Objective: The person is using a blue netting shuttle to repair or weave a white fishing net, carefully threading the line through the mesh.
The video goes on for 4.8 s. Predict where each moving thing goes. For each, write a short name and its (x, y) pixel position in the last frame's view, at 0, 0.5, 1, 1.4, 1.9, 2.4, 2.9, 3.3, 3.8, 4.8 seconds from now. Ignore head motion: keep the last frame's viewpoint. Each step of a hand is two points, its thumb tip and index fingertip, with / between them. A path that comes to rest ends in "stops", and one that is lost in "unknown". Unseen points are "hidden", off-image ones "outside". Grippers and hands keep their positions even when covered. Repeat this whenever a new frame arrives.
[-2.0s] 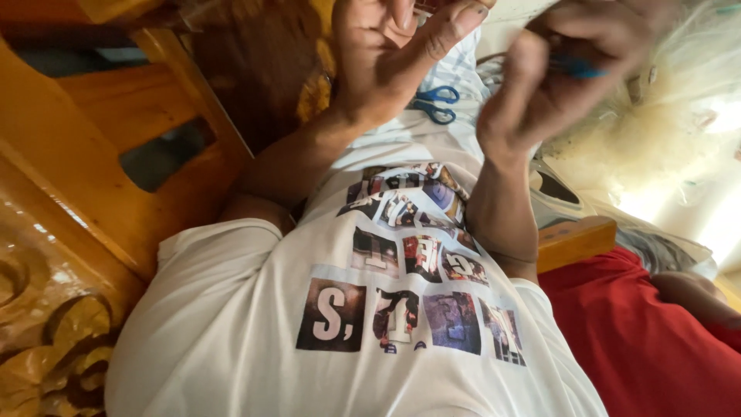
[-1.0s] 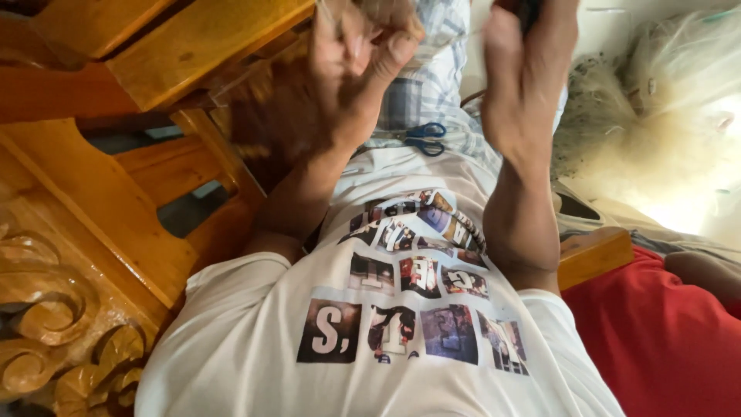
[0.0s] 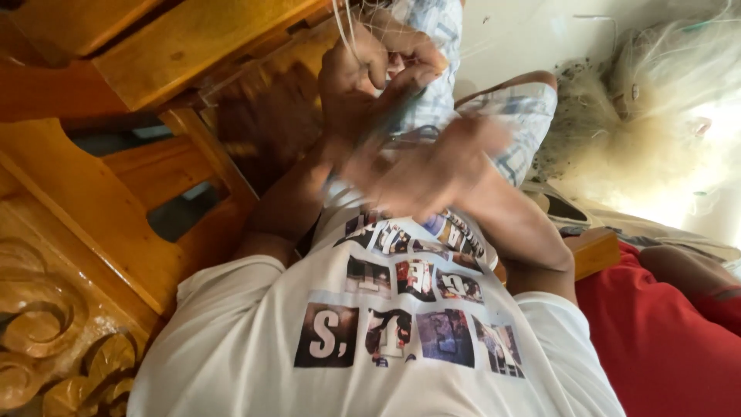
blue netting shuttle: (391, 119) (442, 74) (462, 67) (452, 68) (430, 61) (472, 56) (583, 153) (457, 136) (522, 184) (477, 12)
white fishing net section: (376, 29) (373, 26) (368, 31) (370, 43) (366, 54) (379, 51) (367, 60) (382, 61) (379, 39) hidden
left hand: (419, 68)/(390, 71) (416, 58)/(365, 52) (417, 59)/(364, 55) (413, 67)/(361, 63) (406, 68)/(355, 74) (407, 59)/(359, 76) (404, 68)/(357, 82) (413, 76)/(362, 81) (408, 66)/(365, 58) (414, 1)/(389, 26)
right hand: (362, 140)/(384, 127) (437, 90)/(448, 67) (443, 64)/(449, 44) (456, 75)/(461, 58) (434, 71)/(438, 55) (482, 60)/(471, 32) (541, 117)/(517, 140) (427, 99)/(425, 89) (475, 147)/(475, 155) (476, 7)/(487, 7)

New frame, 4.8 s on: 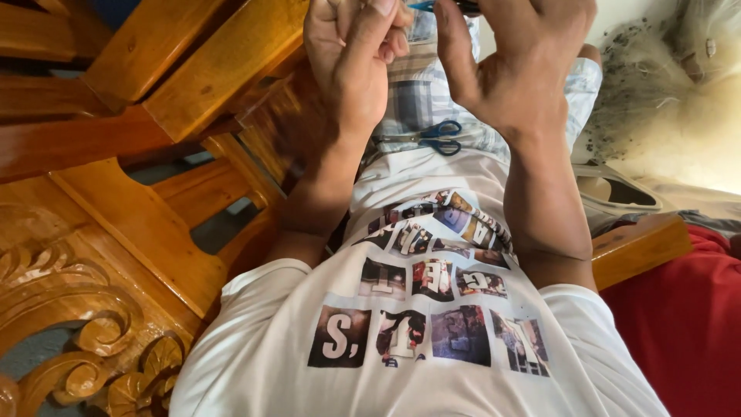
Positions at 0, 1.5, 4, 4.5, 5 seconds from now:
blue netting shuttle: (446, 7) (389, 3) (443, 94) (433, 73) (422, 50)
right hand: (444, 3)/(455, 1) outside (456, 52)/(448, 30) (446, 26)/(441, 27) (423, 62)/(434, 54)

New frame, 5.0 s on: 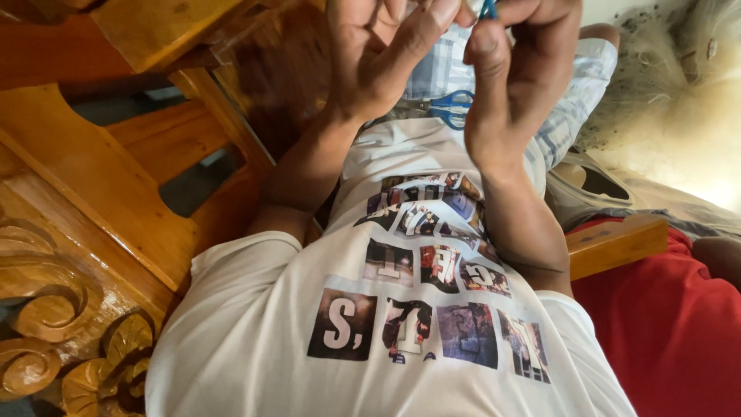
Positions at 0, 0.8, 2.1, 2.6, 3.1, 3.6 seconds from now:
blue netting shuttle: (489, 10) (537, 49) (482, 11) (457, 20) (445, 22) (450, 24)
left hand: (444, 13)/(409, 13) (455, 11)/(436, 14) outside (443, 0)/(385, 14) (441, 4)/(381, 18) (440, 2)/(391, 33)
right hand: (487, 26)/(502, 18) (512, 14)/(527, 23) (483, 46)/(508, 56) (429, 105)/(433, 95) (503, 12)/(517, 0) outside

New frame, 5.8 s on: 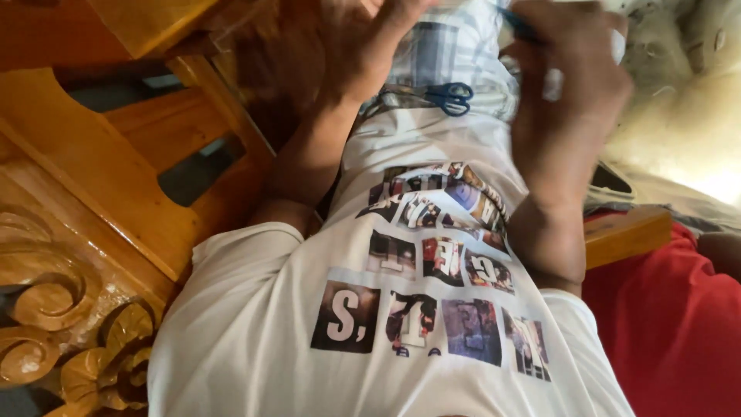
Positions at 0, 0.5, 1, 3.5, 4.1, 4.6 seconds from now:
blue netting shuttle: (521, 25) (497, 13) outside (588, 29) outside (478, 32)
right hand: (521, 36)/(531, 3) outside/(547, 3) (463, 5)/outside (622, 34)/(549, 12) outside (484, 31)/(499, 30)

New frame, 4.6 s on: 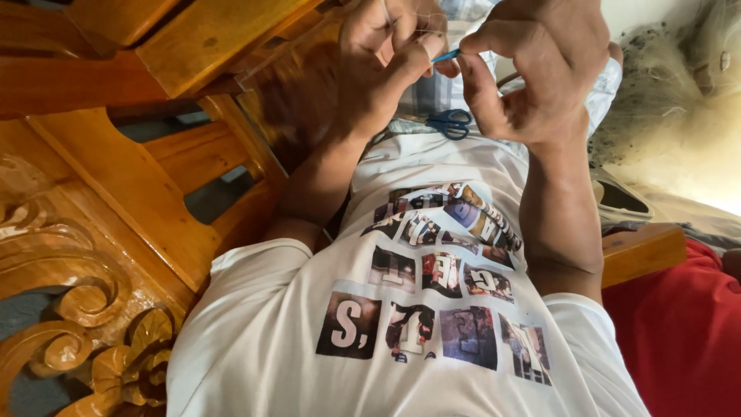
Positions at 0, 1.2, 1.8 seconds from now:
blue netting shuttle: (454, 54) (487, 162) (548, 78)
left hand: (435, 50)/(404, 56) (443, 58)/(399, 51) (436, 40)/(402, 32)
right hand: (459, 53)/(473, 51) (447, 193)/(444, 194) (490, 62)/(509, 55)

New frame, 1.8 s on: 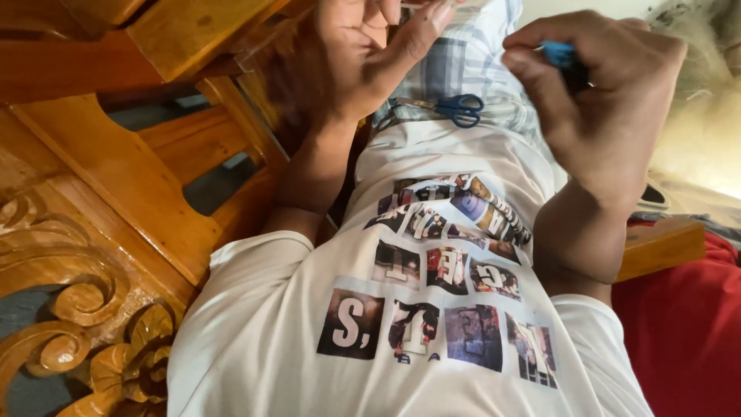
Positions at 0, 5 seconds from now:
left hand: (440, 21)/(403, 12) (412, 45)/(416, 43)

